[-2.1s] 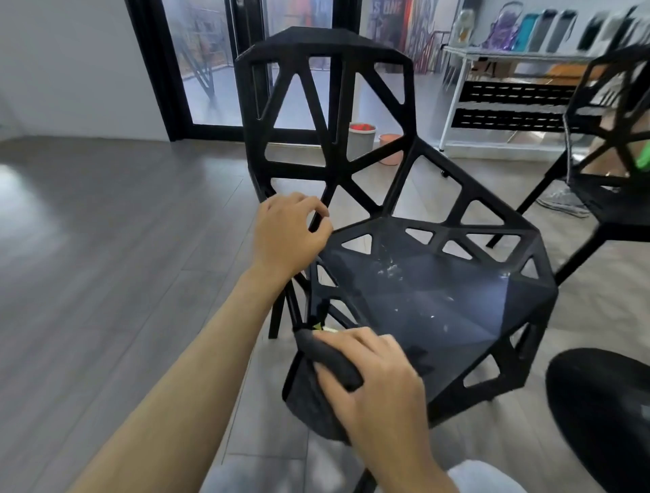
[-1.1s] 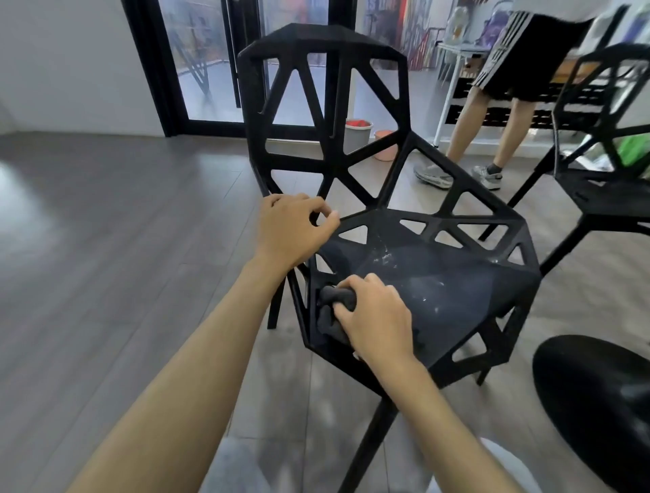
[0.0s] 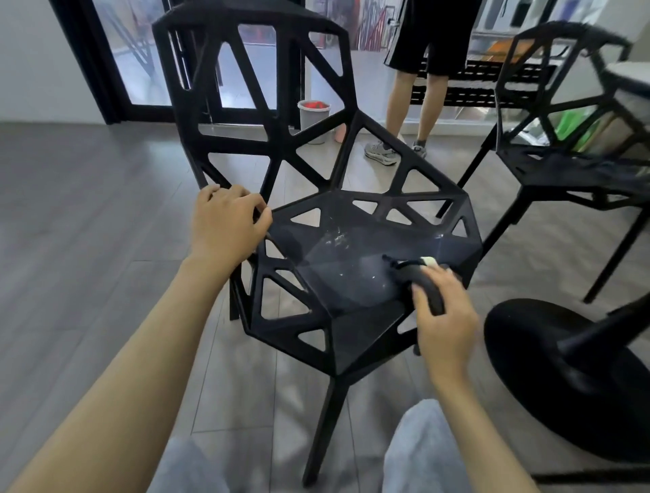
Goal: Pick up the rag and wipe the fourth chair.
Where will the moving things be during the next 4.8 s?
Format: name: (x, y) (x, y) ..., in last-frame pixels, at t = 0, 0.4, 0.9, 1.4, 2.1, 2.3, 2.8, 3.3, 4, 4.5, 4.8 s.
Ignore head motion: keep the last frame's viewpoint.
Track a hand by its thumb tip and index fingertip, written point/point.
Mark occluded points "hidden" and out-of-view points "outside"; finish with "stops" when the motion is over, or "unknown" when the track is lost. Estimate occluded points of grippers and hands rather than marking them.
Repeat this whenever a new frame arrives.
dark gray and yellow rag: (418, 283) (394, 292) (420, 274) (456, 258) (381, 267) (415, 223) (337, 277) (311, 251) (295, 241) (356, 209) (294, 233)
black geometric lattice chair: (333, 229) (336, 226) (340, 223) (341, 221) (343, 217) (341, 217) (337, 221) (334, 221) (324, 215) (318, 214) (327, 213)
left hand: (263, 205)/(258, 211) (278, 219)/(267, 206) (285, 231)/(267, 218) (294, 233)/(275, 220) (297, 232)/(277, 223) (291, 232)/(277, 223) (277, 238)/(275, 227) (283, 230)/(280, 218) (279, 199)/(274, 191) (280, 207)/(278, 205) (282, 206)/(274, 205)
right hand: (419, 289)/(427, 267) (395, 298)/(392, 277) (421, 284)/(421, 257) (457, 265)/(464, 243) (381, 272)/(373, 252) (411, 229)/(406, 218) (338, 279)/(328, 260) (320, 259)/(312, 246) (300, 246)/(293, 232) (361, 215)/(362, 208) (290, 238)/(284, 225)

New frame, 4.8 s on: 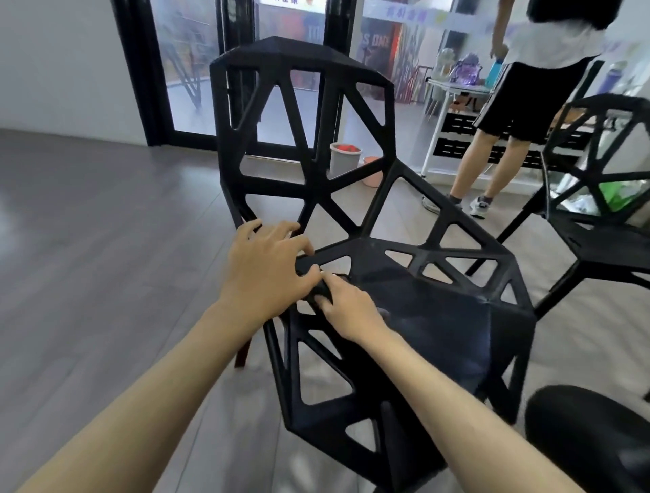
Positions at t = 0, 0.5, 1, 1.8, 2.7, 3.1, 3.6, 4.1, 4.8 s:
dark gray and yellow rag: (322, 291) (348, 267) (337, 243) (322, 255) (355, 248) (307, 286) (403, 276) (347, 336) (471, 288)
black geometric lattice chair: (368, 278) (370, 278) (366, 276) (365, 273) (363, 282) (365, 276) (358, 276) (356, 272) (350, 273)
left hand: (317, 266)/(307, 260) (321, 271)/(309, 263) (320, 269)/(312, 242) (320, 264)/(312, 246) (313, 262)/(309, 218) (301, 260)/(305, 229) (270, 250)/(299, 240) (252, 239)/(275, 236) (255, 256)/(218, 217)
right hand: (317, 296)/(311, 279) (355, 271)/(353, 258) (344, 248)/(346, 240) (317, 261)/(320, 251) (361, 255)/(361, 242) (300, 292)/(303, 277) (410, 284)/(414, 272) (347, 343)/(349, 322) (465, 302)/(475, 283)

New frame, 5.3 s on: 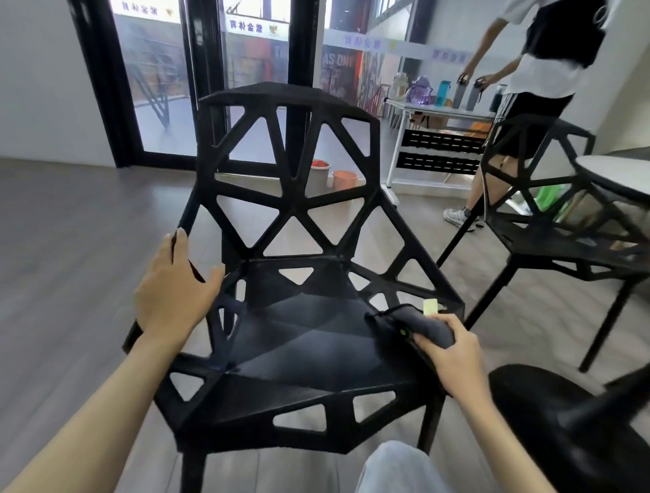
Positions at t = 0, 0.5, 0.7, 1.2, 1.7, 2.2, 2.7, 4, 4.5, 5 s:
dark gray and yellow rag: (421, 325) (413, 323) (413, 327) (409, 321) (377, 309) (420, 313) (405, 305) (429, 293) (407, 302) (409, 295)
black geometric lattice chair: (300, 290) (300, 292) (300, 291) (300, 293) (301, 292) (301, 292) (313, 284) stops
left hand: (219, 266)/(180, 230) (222, 281)/(191, 239) (223, 283)/(193, 241) (226, 287)/(193, 245) (231, 281)/(195, 246) (229, 287)/(195, 250) (244, 277)/(229, 249) (449, 312)/(440, 302) (410, 288)/(395, 286) (425, 300)/(396, 271)
right hand: (414, 335)/(424, 319) (425, 335)/(420, 306) (430, 337)/(415, 311) (419, 334)/(401, 307) (398, 315)/(379, 298) (436, 321)/(417, 299) (412, 310)/(411, 294) (411, 229)/(403, 249) (412, 236)/(407, 253) (412, 236)/(401, 246)

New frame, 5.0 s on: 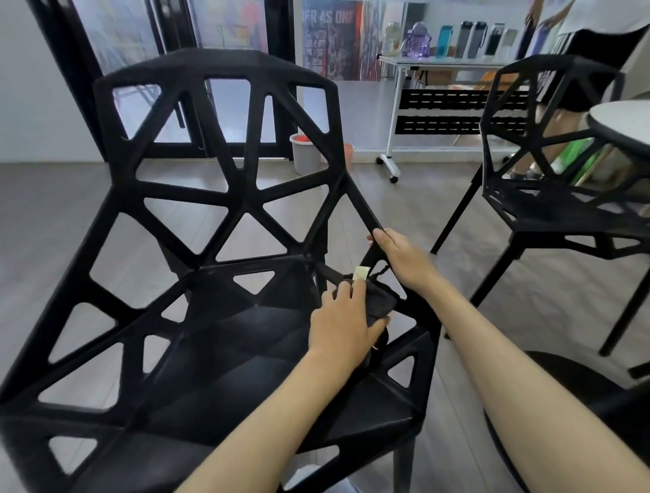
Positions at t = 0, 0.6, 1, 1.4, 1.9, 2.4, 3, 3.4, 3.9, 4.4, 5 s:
dark gray and yellow rag: (372, 303) (371, 297) (344, 285) (316, 261) (378, 259) (378, 250) (422, 288) (359, 209) (351, 200) (325, 232) (348, 189)
left hand: (389, 309)/(357, 273) (368, 308)/(360, 278) (343, 288)/(331, 273) (316, 253)/(300, 247) (379, 246)/(365, 244) (379, 239)/(366, 229) (418, 300)/(408, 271) (362, 205)/(347, 191) (355, 195)/(341, 176) (318, 241)/(312, 225) (347, 189)/(342, 169)
right hand: (376, 229)/(366, 241) (377, 230)/(367, 242) (377, 230)/(366, 244) (380, 229)/(368, 243) (403, 213)/(378, 225) (421, 218)/(391, 221) (469, 230)/(430, 233) (424, 232)/(413, 232) (408, 236)/(400, 240) (404, 238)/(394, 246) (404, 235)/(396, 245)

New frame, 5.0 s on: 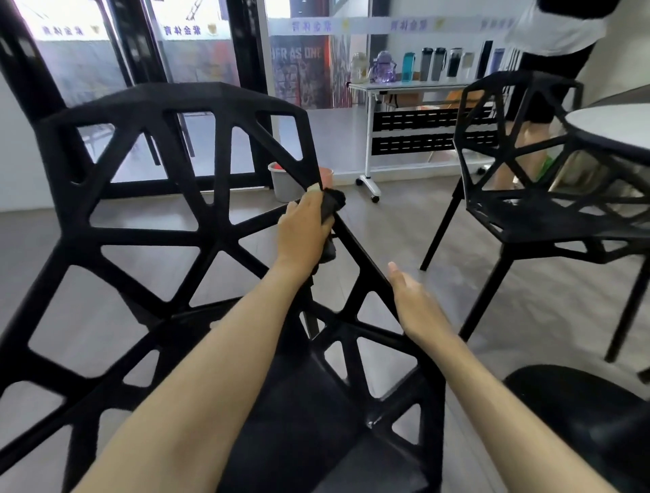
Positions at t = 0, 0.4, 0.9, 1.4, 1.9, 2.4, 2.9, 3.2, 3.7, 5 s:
dark gray and yellow rag: (328, 215) (304, 266) (321, 208) (241, 269) (199, 303) (180, 230) hidden outside (74, 42) outside
black geometric lattice chair: (239, 344) (234, 345) (245, 339) (245, 345) (254, 337) (221, 307) (221, 307) (221, 307) (219, 324) (306, 265)
left hand: (327, 216)/(320, 196) (300, 268)/(294, 248) (310, 223)/(305, 196) (238, 265)/(225, 249) (217, 280)/(198, 279) (205, 215)/(204, 209) unknown
right hand: (393, 261)/(386, 271) (391, 264)/(383, 283) (394, 264)/(386, 281) (393, 263)/(384, 288) (375, 265)/(381, 271) (117, 220)/(222, 189) unknown

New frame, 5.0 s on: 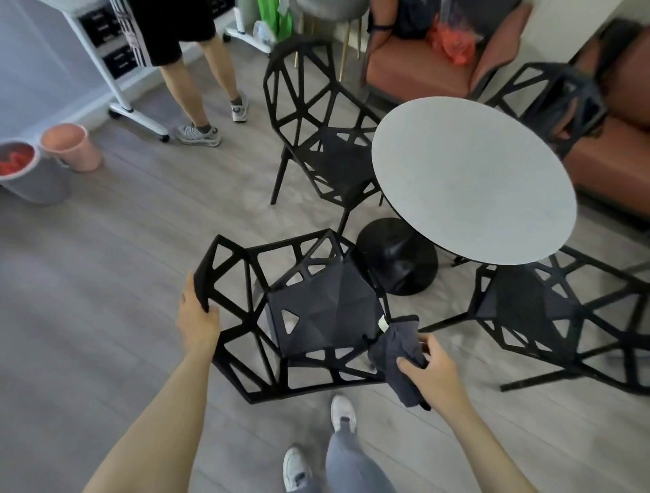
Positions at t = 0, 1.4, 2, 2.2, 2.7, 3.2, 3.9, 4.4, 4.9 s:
dark gray and yellow rag: (400, 358) (581, 417) outside outside outside outside (627, 226) (621, 215) (617, 226)
black geometric lattice chair: (297, 317) (352, 327) stops
left hand: (207, 310)/(190, 272) (469, 397)/(470, 381) outside outside outside (642, 234)/(629, 218) (613, 212)/(599, 211) (607, 184)/(591, 191) (621, 176)/(600, 184)
right hand: (400, 362)/(409, 342) (574, 417)/(585, 396) outside outside outside outside outside/(634, 196) (628, 207)/(619, 209) (630, 212)/(601, 213)

